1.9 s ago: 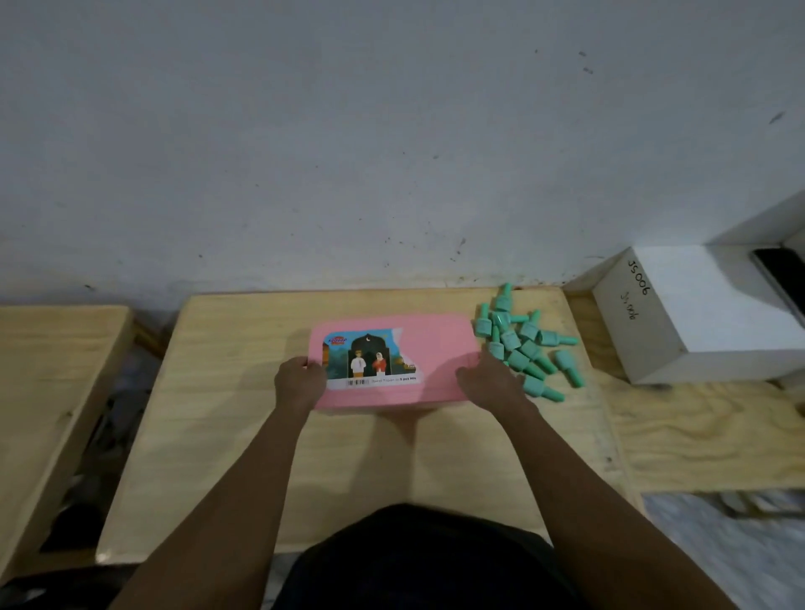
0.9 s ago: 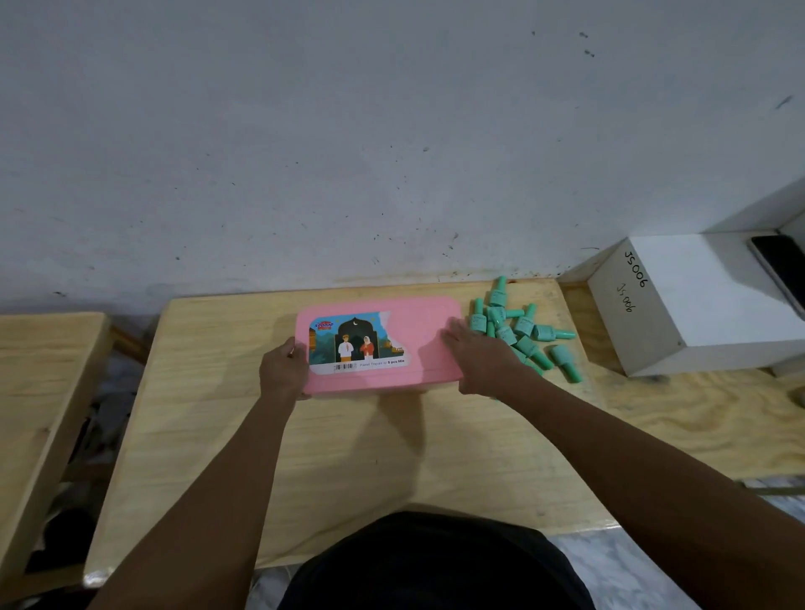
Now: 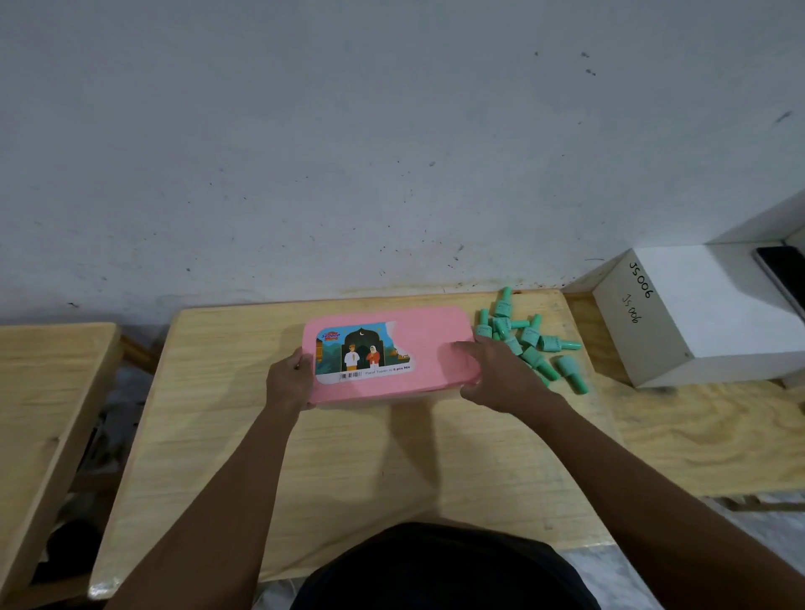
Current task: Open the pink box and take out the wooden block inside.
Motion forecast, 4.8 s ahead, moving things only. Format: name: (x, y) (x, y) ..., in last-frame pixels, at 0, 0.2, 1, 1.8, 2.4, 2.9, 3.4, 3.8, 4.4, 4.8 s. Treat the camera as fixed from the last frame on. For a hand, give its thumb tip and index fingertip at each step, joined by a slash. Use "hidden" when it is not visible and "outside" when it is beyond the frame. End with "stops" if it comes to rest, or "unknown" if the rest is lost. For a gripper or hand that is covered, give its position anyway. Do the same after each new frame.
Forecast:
pink box lid: (391, 355) (389, 355) (395, 348) (382, 326) (241, 322) (265, 404) stops
clear plastic box: (392, 397) (391, 397) (419, 390) (399, 367) (390, 360) (393, 361) (395, 362) (395, 361) (391, 361) (388, 362)
left hand: (308, 357)/(304, 349) (307, 357)/(304, 349) (421, 402)/(411, 343) (374, 350)/(383, 324) (212, 293)/(209, 291) (245, 379)/(214, 370) (293, 398)/(258, 378) (293, 396)/(256, 376) (304, 368)/(310, 389) (304, 369)/(304, 392)
right hand: (461, 386)/(454, 336) (448, 369)/(470, 330) (471, 331)/(463, 337) (470, 365)/(461, 354) (464, 351)/(460, 329) (469, 351)/(470, 322) (471, 348)/(475, 321) (470, 348)/(475, 321) (469, 350)/(473, 325) (401, 360)/(411, 342)

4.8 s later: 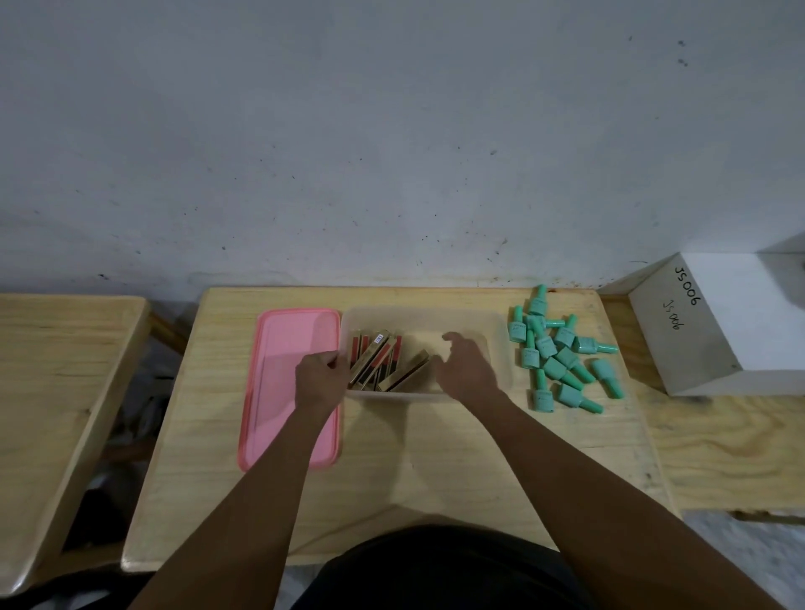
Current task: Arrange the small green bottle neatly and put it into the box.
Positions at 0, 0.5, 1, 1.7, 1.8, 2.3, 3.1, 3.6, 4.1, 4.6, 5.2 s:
small green bottle: (542, 394) (542, 394) (542, 391) (543, 388) (542, 388) (538, 378) (495, 330) (461, 324) (456, 329) (459, 326) (463, 322)
small green bottle: (577, 399) (577, 399) (577, 399) (572, 399) (570, 398) (587, 396) (550, 348) (483, 330) stops
left hand: (341, 357)/(342, 381) (343, 358)/(349, 377) (371, 323)/(360, 310) (559, 389)/(527, 376) (556, 385)/(526, 377) (550, 383)/(540, 386) (498, 323)/(495, 317) (465, 322)/(459, 317) (466, 330)/(459, 325) (466, 326)/(462, 322) (469, 323)/(465, 317)
right hand: (437, 353)/(446, 336) (396, 354)/(398, 358) (498, 355)/(490, 344) (590, 408)/(586, 399) (588, 406)/(585, 399) (610, 384)/(604, 394) (574, 329)/(569, 331) (484, 314)/(487, 315) (487, 324)/(491, 324) (490, 323)/(492, 317) (490, 325)/(492, 316)

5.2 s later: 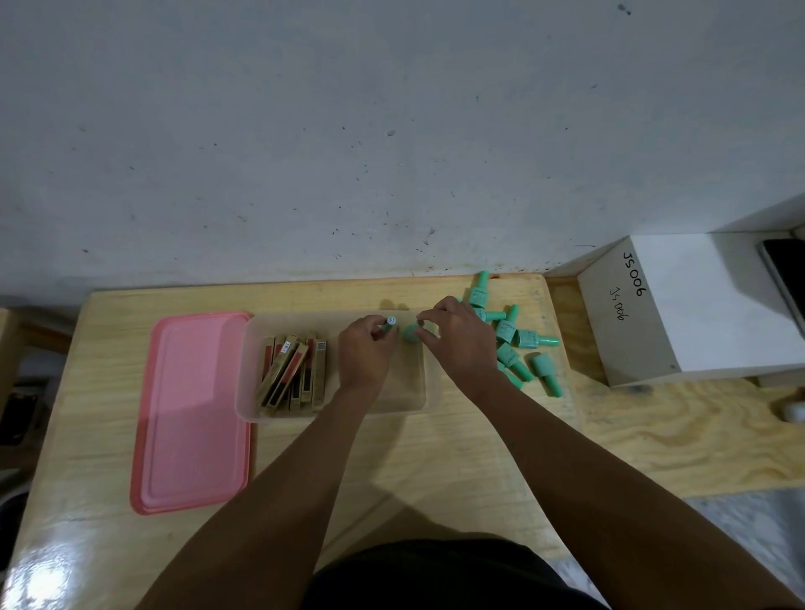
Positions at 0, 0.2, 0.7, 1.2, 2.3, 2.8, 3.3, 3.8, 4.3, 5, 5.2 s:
small green bottle: (508, 374) (508, 374) (508, 374) (509, 377) (448, 351) (376, 340) (385, 349) (389, 341) stops
small green bottle: (545, 372) (545, 372) (545, 371) (545, 371) (526, 345) (416, 336) stops
left hand: (394, 327)/(390, 319) (396, 328)/(390, 320) (418, 335)/(404, 327) (510, 394)/(509, 361) (449, 338)/(453, 337) (374, 343)/(375, 330) (390, 355)/(393, 344) (393, 346)/(394, 329) (391, 348)/(392, 332) (404, 343)/(387, 323) (476, 357)/(471, 350)
right hand: (417, 328)/(422, 316) (419, 327)/(424, 317) (523, 357)/(523, 350) (544, 381)/(553, 366) (530, 340)/(523, 337) (418, 341)/(423, 332) (419, 338)/(424, 336) (419, 338)/(426, 327) (418, 339)/(426, 328) (531, 366)/(533, 359) (540, 372)/(543, 363)

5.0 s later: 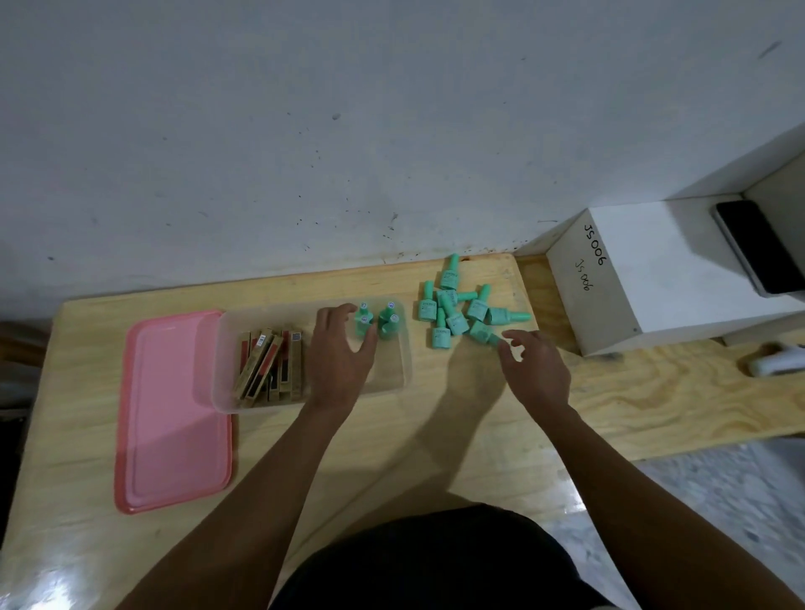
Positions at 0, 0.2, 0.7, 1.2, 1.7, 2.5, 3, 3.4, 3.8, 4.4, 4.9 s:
small green bottle: (440, 333) (440, 333) (442, 321) (441, 327) (406, 325) (359, 343) (365, 340) stops
small green bottle: (487, 336) (487, 336) (492, 333) (507, 329) (469, 313) (388, 342) stops
left hand: (373, 325)/(356, 307) (442, 332)/(438, 327) (449, 329)/(431, 312) (445, 337)/(441, 331) (409, 321)/(405, 316) (368, 349)/(362, 334) (369, 346)/(366, 332) (368, 343)/(362, 329) (371, 343)/(364, 328) (383, 326)/(363, 316) (482, 312)/(448, 315)
right hand: (502, 340)/(504, 333) (512, 346)/(516, 338) (502, 345)/(502, 338) (518, 324)/(513, 321) (487, 303)/(482, 291) (398, 340)/(399, 327) (396, 334)/(398, 320) (395, 337)/(401, 325) (394, 335)/(400, 325) (469, 320)/(471, 315) (514, 324)/(517, 309)

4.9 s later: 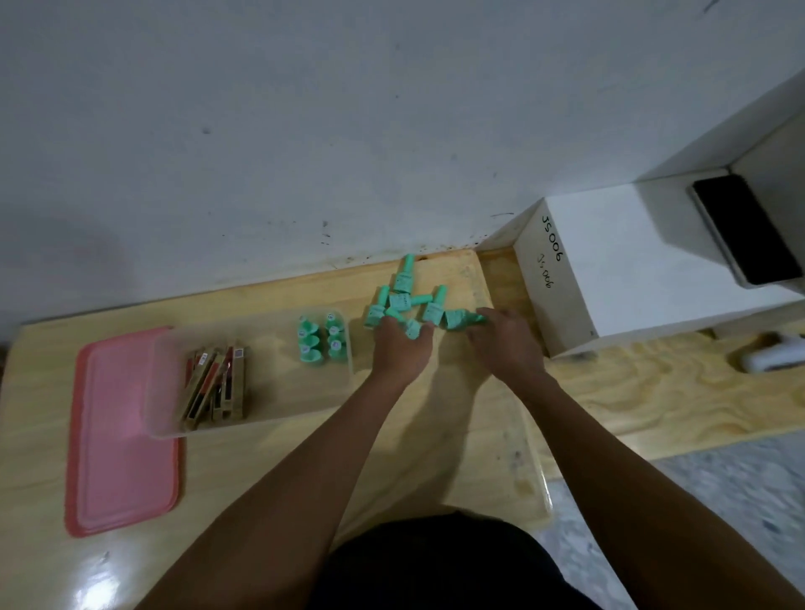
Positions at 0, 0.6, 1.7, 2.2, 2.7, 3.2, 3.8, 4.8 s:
small green bottle: (406, 325) (408, 324) (288, 357) (295, 368) (310, 366) stops
small green bottle: (462, 319) (461, 324) (338, 362) stops
left hand: (430, 319)/(401, 322) (412, 314)/(404, 320) (292, 364)/(286, 350) (305, 376)/(304, 365) (315, 373)/(313, 360) (318, 371)/(313, 359) (318, 372)/(296, 352) (383, 306)/(366, 297)
right hand: (471, 327)/(477, 310) (466, 331)/(472, 318) (339, 370)/(337, 350) (338, 369)/(333, 360) (339, 366)/(340, 353) (334, 364)/(343, 350) (358, 351)/(367, 336) (430, 297)/(443, 290)

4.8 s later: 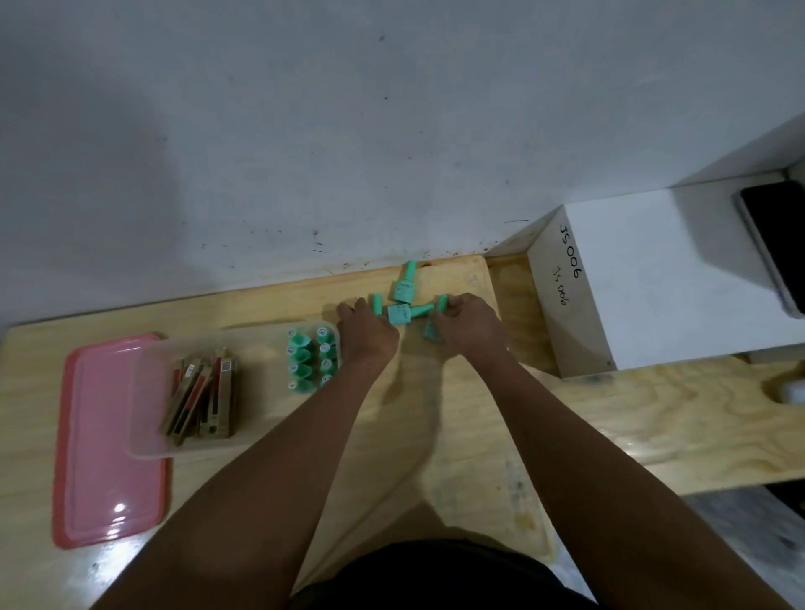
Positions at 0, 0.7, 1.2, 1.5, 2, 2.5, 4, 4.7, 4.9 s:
small green bottle: (377, 308) (386, 305) (286, 374) (253, 407) (277, 412) (284, 412) (286, 417) hidden hidden
small green bottle: (435, 319) (451, 328) (357, 369) (314, 403) (319, 404) (316, 411) (316, 414) hidden hidden
left hand: (381, 318)/(364, 305) (391, 310)/(382, 305) (290, 363)/(285, 356) (259, 398)/(253, 391) (290, 418)/(285, 395) (296, 415)/(298, 395) (311, 374)/(301, 357) (409, 275)/(396, 287) (418, 276)/(399, 285)
right hand: (432, 308)/(447, 300) (448, 320)/(453, 319) (362, 359)/(374, 344) (316, 404)/(328, 390) (322, 401)/(329, 383) (326, 402)/(331, 385) (423, 355)/(427, 350) (410, 316)/(417, 295) (416, 319)/(423, 303)

